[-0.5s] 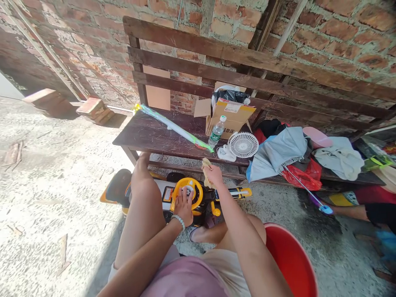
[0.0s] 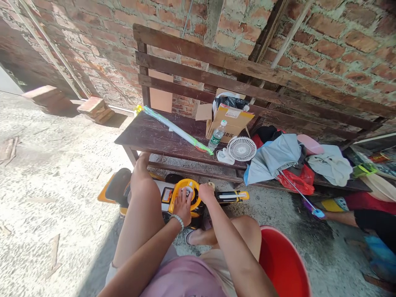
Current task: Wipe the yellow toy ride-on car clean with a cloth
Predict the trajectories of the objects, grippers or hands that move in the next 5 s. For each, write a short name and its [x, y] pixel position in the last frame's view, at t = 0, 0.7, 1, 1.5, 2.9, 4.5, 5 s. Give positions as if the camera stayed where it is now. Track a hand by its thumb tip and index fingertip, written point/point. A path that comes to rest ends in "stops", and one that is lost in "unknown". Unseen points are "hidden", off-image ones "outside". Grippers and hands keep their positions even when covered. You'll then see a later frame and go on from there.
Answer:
yellowish-tan cleaning cloth: [211, 187] [204, 203] [201, 211] [204, 206] [202, 207] [198, 223] [196, 219]
right hand: [202, 191]/[200, 189] [197, 212]/[202, 192] [197, 213]/[193, 201] [201, 214]/[202, 196] [199, 215]/[205, 200] [199, 222]/[198, 215] [195, 218]/[197, 207]

